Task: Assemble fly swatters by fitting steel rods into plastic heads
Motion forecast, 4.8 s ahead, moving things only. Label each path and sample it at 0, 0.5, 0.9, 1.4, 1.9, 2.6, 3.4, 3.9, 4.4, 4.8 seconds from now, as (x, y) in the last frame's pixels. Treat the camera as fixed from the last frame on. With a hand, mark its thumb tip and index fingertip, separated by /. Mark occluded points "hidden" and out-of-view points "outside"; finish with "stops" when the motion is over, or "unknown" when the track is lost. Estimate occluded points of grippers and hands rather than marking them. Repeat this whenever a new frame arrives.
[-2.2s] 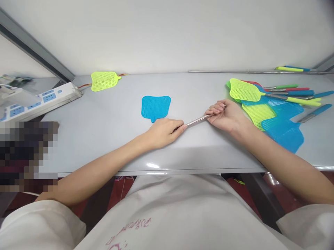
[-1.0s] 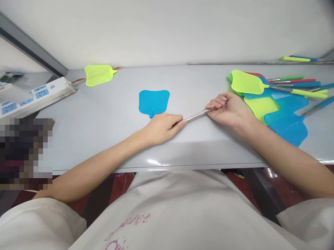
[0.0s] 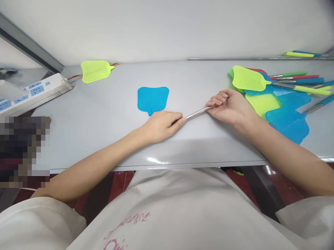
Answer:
right hand: (219, 94)/(227, 98) (218, 93)/(227, 98) (219, 93)/(228, 97) (218, 94)/(228, 98) (225, 94)/(230, 106) (226, 87)/(235, 100) (227, 87)/(236, 98) (227, 90)/(235, 99) (223, 92)/(232, 100) (220, 94)/(229, 100)

